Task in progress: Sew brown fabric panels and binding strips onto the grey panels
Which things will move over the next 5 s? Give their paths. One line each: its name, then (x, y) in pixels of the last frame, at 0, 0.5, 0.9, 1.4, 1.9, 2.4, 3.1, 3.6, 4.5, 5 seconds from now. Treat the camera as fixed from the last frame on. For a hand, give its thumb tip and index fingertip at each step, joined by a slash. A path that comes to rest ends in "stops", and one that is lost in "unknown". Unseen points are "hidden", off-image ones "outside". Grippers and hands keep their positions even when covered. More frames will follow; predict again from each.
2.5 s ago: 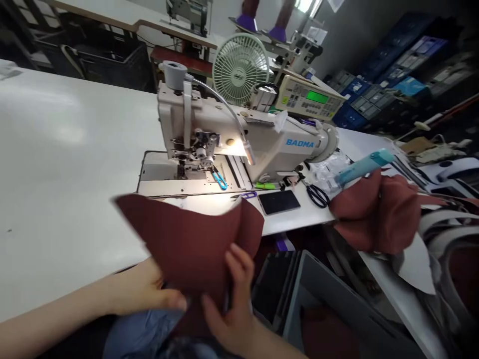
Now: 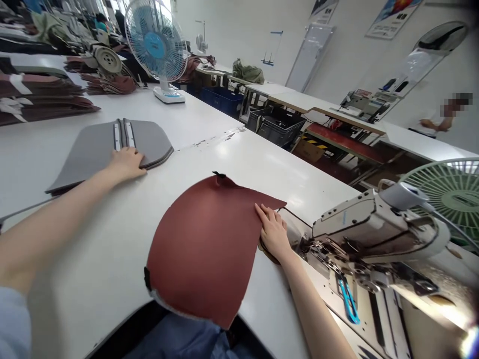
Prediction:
brown fabric panel: (206, 244) (195, 270) (229, 335) (247, 328) (249, 323) (256, 332) (257, 333) (262, 337) (254, 321) (253, 314)
grey panel with two white strips: (116, 150) (149, 160) (249, 237) (276, 242) (283, 236) (286, 242) (288, 243) (289, 241) (292, 233) (297, 226)
left hand: (153, 165)/(147, 158) (172, 128)/(173, 126) (280, 264)/(286, 263) (274, 273)/(298, 270) (271, 268)/(299, 271) (280, 272)/(301, 274) (285, 276)/(299, 276) (296, 270)/(293, 276) (267, 257)/(285, 265) (290, 259)/(301, 264)
right hand: (263, 223)/(256, 205) (254, 230)/(249, 215) (269, 288)/(261, 267) (275, 307)/(268, 278) (277, 310)/(268, 279) (287, 311)/(276, 282) (288, 311)/(280, 286) (293, 302)/(285, 280) (297, 306)/(292, 273) (295, 295)/(290, 270)

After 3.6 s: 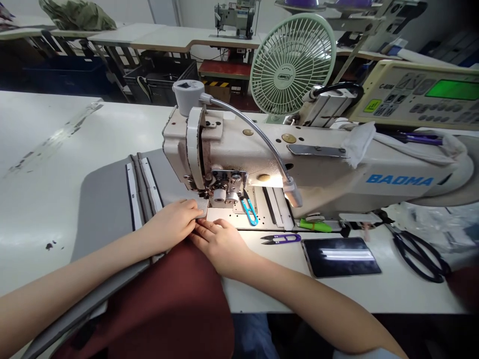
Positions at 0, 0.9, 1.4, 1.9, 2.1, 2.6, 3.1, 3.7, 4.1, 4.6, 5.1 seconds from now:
brown fabric panel: (168, 304) (152, 302) (151, 296) (150, 276) (157, 271) (145, 279) (140, 283) (139, 266) (137, 264) (138, 264) (142, 265)
grey panel with two white strips: (127, 211) (124, 202) (130, 189) (123, 185) (122, 188) (112, 193) (120, 190) (122, 196) (119, 193) (119, 190) (115, 191)
left hand: (194, 218)/(199, 223) (150, 233)/(182, 222) (181, 215)/(200, 208) (193, 215)/(202, 211) (198, 212)/(202, 213) (204, 210)/(202, 217) (193, 221)/(205, 210) (191, 234)/(200, 224) (188, 230)/(207, 211) (189, 227)/(204, 214) (191, 223)/(207, 209)
right hand: (200, 245)/(191, 233) (207, 245)/(194, 222) (205, 237)/(195, 220) (198, 235)/(196, 222) (198, 233)/(197, 226) (192, 241)/(190, 229) (191, 243)/(191, 230) (182, 287)/(170, 269) (181, 285)/(174, 267) (181, 286)/(175, 268) (186, 279)/(179, 263)

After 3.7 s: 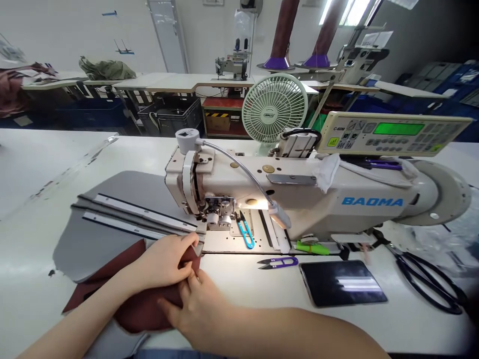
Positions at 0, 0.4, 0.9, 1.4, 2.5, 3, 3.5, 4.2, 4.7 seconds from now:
brown fabric panel: (131, 294) (130, 292) (130, 292) (135, 293) (140, 279) (138, 276) (148, 265) (107, 257) (134, 262)
grey panel with two white strips: (123, 221) (121, 218) (121, 215) (117, 216) (120, 210) (118, 211) (120, 205) (130, 201) (117, 196)
left hand: (186, 259)/(195, 248) (183, 254)/(202, 234) (183, 252)/(199, 237) (186, 246)/(202, 232) (190, 239)/(199, 233) (194, 235)/(200, 236) (195, 230)/(197, 234) (175, 247)/(184, 241) (179, 269)/(194, 259)
right hand: (173, 319)/(162, 297) (172, 317)/(167, 296) (172, 317)/(167, 297) (177, 309)/(171, 291) (185, 288)/(167, 272) (185, 283)/(168, 270) (189, 270)/(173, 258) (183, 275)/(175, 266) (173, 321)/(170, 288)

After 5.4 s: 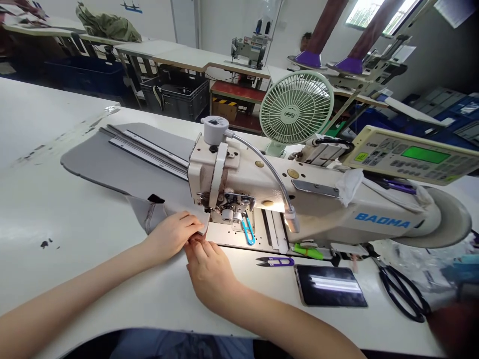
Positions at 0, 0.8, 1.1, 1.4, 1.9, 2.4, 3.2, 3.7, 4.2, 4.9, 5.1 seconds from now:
brown fabric panel: (151, 216) (156, 195) (157, 190) (160, 191) (164, 184) (151, 189) outside outside outside (104, 303) (91, 311)
grey panel with two white strips: (138, 165) (146, 157) (147, 155) (147, 153) (156, 149) (146, 154) (44, 220) (54, 223) (90, 239) (127, 222) (124, 225)
left hand: (192, 231)/(202, 232) (197, 217)/(204, 221) (196, 211)/(198, 218) (198, 208)/(200, 215) (202, 207)/(199, 210) (192, 212)/(192, 208) unknown
right hand: (188, 263)/(185, 242) (187, 247)/(190, 226) (189, 241)/(191, 221) (193, 240)/(192, 220) (196, 232)/(191, 215) (193, 237)/(189, 226) (174, 231)/(176, 234) (146, 248)/(149, 242) (174, 250)/(175, 244) (198, 241)/(199, 239) (197, 244)/(197, 239)

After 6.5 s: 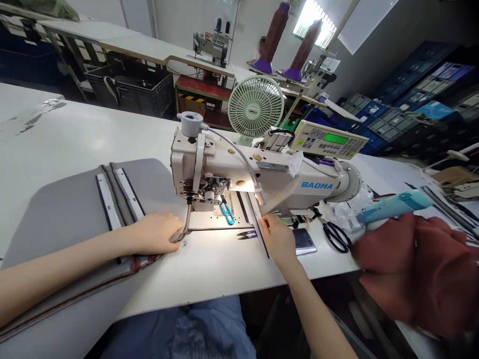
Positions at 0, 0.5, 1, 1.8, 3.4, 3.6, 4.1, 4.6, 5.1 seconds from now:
brown fabric panel: (75, 314) (67, 322) (74, 307) (84, 307) (69, 318) (68, 314) (66, 309) (99, 316) (116, 323)
grey panel with two white strips: (101, 219) (101, 220) (107, 212) (110, 217) (108, 211) (109, 204) (112, 202) (103, 206) (93, 210)
white binding strip with black edge: (267, 224) (328, 307) (177, 290) (173, 283) (174, 286) (177, 283) (179, 282) (180, 279) (178, 270)
left hand: (174, 241)/(170, 238) (178, 237)/(175, 241) (177, 231)/(167, 235) (177, 232)/(179, 236) (181, 226)/(176, 231) (183, 219)/(179, 223) (169, 226)/(181, 221) (183, 219)/(185, 220) (188, 214)/(188, 216)
right hand: (263, 222)/(263, 226) (269, 309)/(259, 306) (182, 257)/(176, 246) (180, 252)/(175, 241) (183, 245)/(177, 237) (186, 239)/(180, 228) (184, 245)/(179, 232) (185, 235)/(181, 225) (185, 235)/(183, 232)

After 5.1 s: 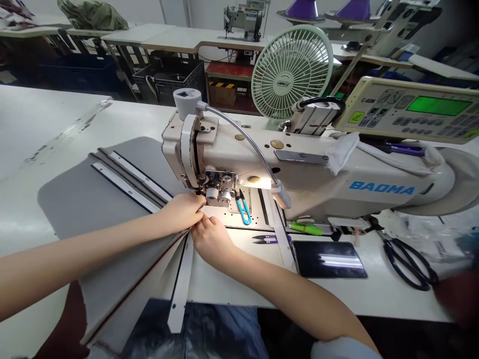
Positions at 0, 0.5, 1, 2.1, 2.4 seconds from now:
brown fabric panel: (120, 309) (97, 315) (108, 289) (110, 234) (120, 221)
grey panel with two white strips: (109, 199) (105, 203) (115, 191) (126, 173) (129, 167)
white binding strip with black edge: (184, 267) (185, 262) (188, 254) (189, 239) hidden
left hand: (198, 210)/(199, 212) (195, 221)/(195, 225) (194, 221)/(199, 211) (190, 220)/(197, 222) (197, 208)/(201, 210)
right hand: (194, 231)/(195, 227) (194, 243)/(192, 238) (193, 239)/(191, 231) (196, 234)/(196, 235) (198, 225)/(198, 226)

